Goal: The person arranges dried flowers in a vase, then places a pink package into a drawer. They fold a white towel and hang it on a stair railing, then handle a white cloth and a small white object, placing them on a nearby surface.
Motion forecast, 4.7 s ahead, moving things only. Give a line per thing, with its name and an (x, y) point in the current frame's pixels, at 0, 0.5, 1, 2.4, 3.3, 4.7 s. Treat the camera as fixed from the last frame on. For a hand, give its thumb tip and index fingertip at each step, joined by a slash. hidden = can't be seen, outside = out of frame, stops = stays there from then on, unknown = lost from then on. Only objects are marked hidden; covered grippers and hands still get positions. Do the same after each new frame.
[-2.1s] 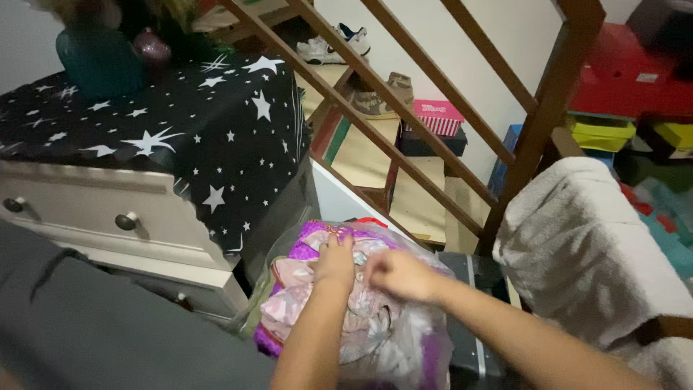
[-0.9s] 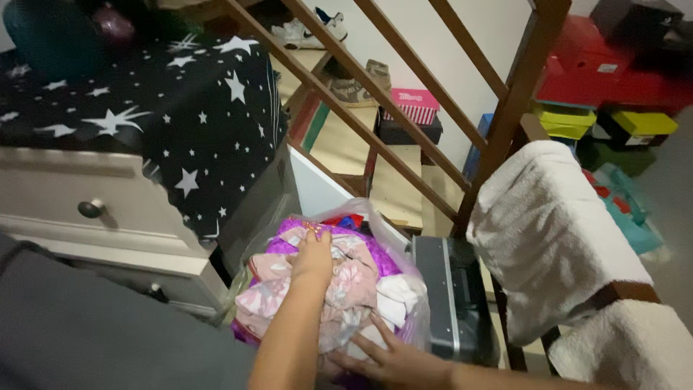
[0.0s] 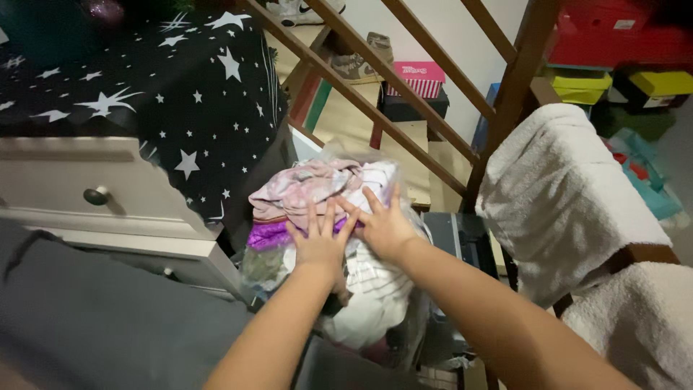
clear plastic bag of clothes: (334, 249) (332, 246) (342, 236) (339, 258) (337, 257) (319, 191)
left hand: (344, 304)/(355, 212) (338, 252)/(346, 196) (339, 240)/(335, 192) (265, 198)/(262, 195) (359, 225)/(344, 171) (518, 128)/(510, 103)
right hand: (368, 240)/(351, 227) (406, 342)/(365, 329) (367, 267)/(348, 266) (347, 258)/(344, 219) (456, 209)/(437, 165) (499, 192)/(499, 186)

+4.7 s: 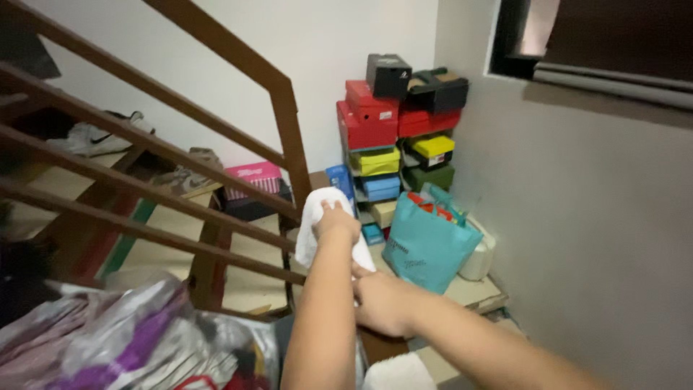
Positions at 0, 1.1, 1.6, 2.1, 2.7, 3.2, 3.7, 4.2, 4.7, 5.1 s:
left hand: (349, 222)/(335, 201) (357, 275)/(356, 260) (485, 356)/(462, 314) (485, 386)/(439, 318) outside unknown
right hand: (343, 314)/(344, 301) (363, 343)/(349, 312) outside outside unknown

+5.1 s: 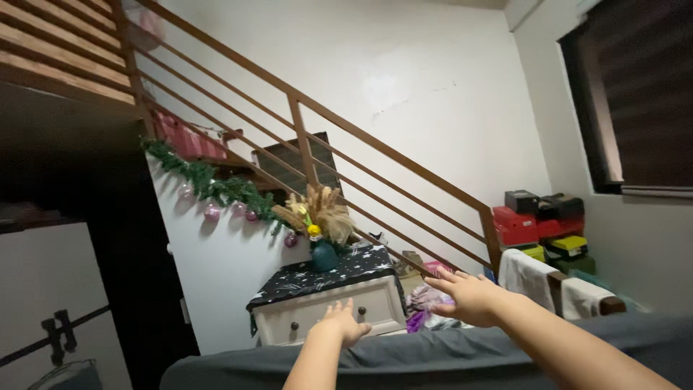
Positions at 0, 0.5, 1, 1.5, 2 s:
left hand: (371, 328)/(348, 299) (368, 323)/(348, 293) (466, 306)/(441, 272) (673, 300)/(621, 256) outside
right hand: (433, 312)/(428, 280) (437, 319)/(432, 285) (553, 311)/(547, 272) outside unknown

